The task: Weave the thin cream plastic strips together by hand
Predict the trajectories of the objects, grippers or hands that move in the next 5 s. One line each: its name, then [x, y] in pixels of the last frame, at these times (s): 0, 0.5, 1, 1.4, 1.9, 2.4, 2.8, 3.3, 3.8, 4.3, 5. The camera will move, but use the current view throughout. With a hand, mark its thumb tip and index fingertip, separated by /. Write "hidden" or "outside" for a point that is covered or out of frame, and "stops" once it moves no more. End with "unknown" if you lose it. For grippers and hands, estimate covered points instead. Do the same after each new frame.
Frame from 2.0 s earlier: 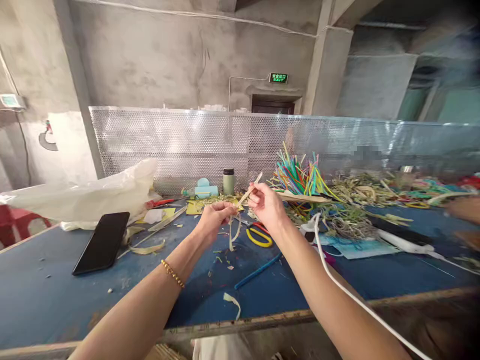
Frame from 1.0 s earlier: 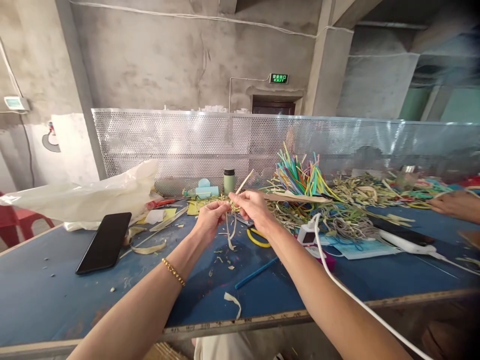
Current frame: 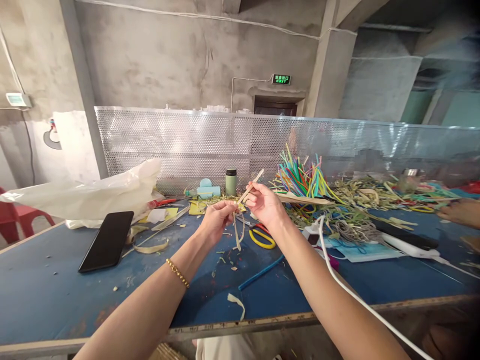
right hand: [252, 183]/[252, 184] [258, 185]/[260, 186] [260, 186]/[261, 187] [237, 194]/[243, 204] [236, 202]/[238, 209] [235, 197]/[238, 204] [235, 197]/[237, 203] [232, 201]/[234, 206] [233, 199]/[236, 203] [238, 196]/[241, 200] [235, 203]/[238, 207]

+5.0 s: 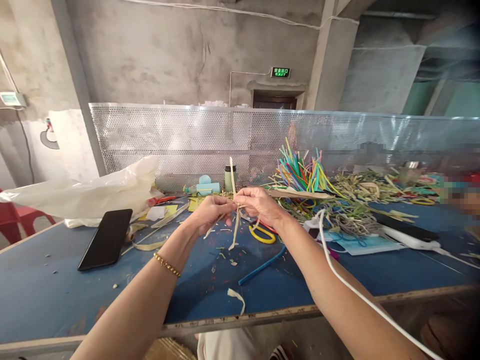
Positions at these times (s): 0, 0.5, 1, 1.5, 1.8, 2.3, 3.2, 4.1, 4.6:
bunch of thin cream strips: [236, 205] [235, 205] [234, 206] [235, 202] [237, 204] [237, 204] [229, 197] [228, 200] [229, 202]
left hand: [240, 205]/[236, 213] [240, 211]/[243, 213] [243, 209]/[240, 213] [241, 205]/[238, 209] [242, 209]/[238, 211] [240, 211]/[239, 212] [231, 198]/[231, 199] [229, 193]/[225, 198] [230, 196]/[225, 199]

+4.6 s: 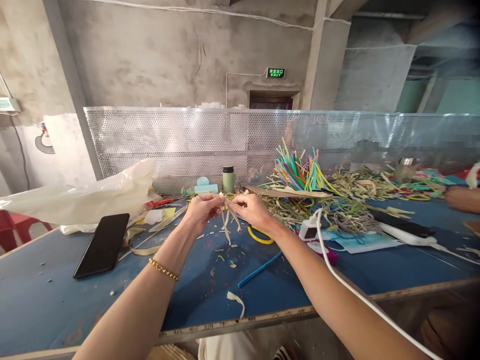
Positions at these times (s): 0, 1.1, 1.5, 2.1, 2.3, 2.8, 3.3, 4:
bunch of thin cream strips: [227, 204] [220, 205] [219, 206] [220, 208] [219, 209] [221, 210] [218, 209] [223, 208]
left hand: [228, 197]/[223, 201] [220, 199]/[216, 199] [215, 198]/[214, 197] [222, 197]/[219, 199] [224, 198]/[221, 200] [226, 199]/[222, 201] [222, 197]/[218, 199] [222, 196]/[218, 198]
right hand: [228, 204]/[233, 213] [225, 216]/[222, 214] [225, 213]/[224, 212] [220, 213]/[222, 213] [222, 212]/[223, 214] [222, 214]/[223, 214] [217, 209]/[219, 215] [217, 209]/[221, 208]

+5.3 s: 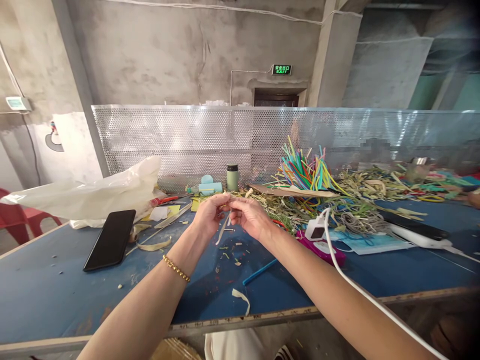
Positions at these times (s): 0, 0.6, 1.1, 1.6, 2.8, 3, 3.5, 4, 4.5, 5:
bunch of thin cream strips: [228, 208] [225, 206] [223, 206] [233, 203] [235, 200] [235, 200] [233, 201] [234, 201] [232, 201] [229, 199]
left hand: [230, 196]/[227, 198] [227, 194]/[222, 197] [224, 197]/[221, 198] [229, 200]/[227, 201] [239, 196]/[238, 202] [238, 198]/[237, 202] [235, 197]/[231, 202] [238, 196]/[235, 203] [236, 197]/[233, 202] [233, 195]/[230, 199]
right hand: [228, 204]/[226, 202] [223, 211]/[224, 212] [226, 206]/[223, 204] [236, 194]/[238, 196] [241, 192]/[248, 193] [242, 193]/[248, 192] [235, 197]/[238, 197] [236, 199]/[238, 201] [235, 199]/[237, 202] [230, 203]/[234, 205]

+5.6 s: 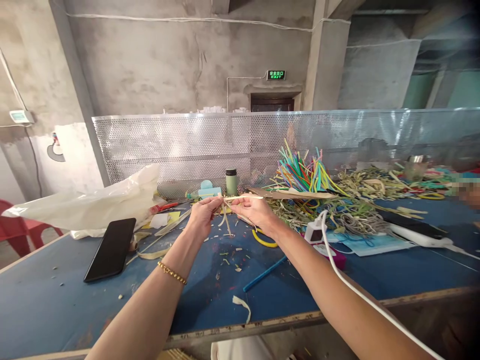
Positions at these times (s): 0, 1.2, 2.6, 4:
bunch of thin cream strips: [225, 203] [224, 205] [235, 204] [233, 210]
left hand: [227, 197]/[223, 202] [229, 201]/[227, 205] [240, 203]/[235, 210] [237, 213]/[232, 217]
right hand: [229, 208]/[234, 207] [230, 208]/[223, 213] [238, 199]/[242, 200] [237, 210]/[239, 210]

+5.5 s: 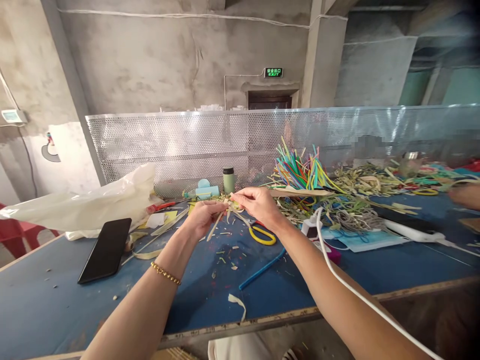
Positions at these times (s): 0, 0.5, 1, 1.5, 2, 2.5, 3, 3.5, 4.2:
bunch of thin cream strips: [228, 205] [231, 206] [231, 206] [231, 207] [228, 206] [228, 210] [234, 217] [241, 228] [230, 212]
left hand: [230, 206]/[227, 209] [232, 206]/[227, 213] [231, 207]/[227, 212] [232, 207]/[228, 213] [232, 208]/[227, 215] [231, 211]/[227, 216] [235, 221]/[229, 228] [245, 243]/[244, 246] [234, 213]/[232, 219]
right hand: [232, 197]/[233, 202] [234, 203]/[237, 206] [234, 204]/[237, 208] [237, 206]/[238, 209] [234, 206]/[233, 209] [232, 207]/[232, 204] [229, 208]/[231, 212] [230, 196]/[229, 199] [235, 208]/[235, 212]

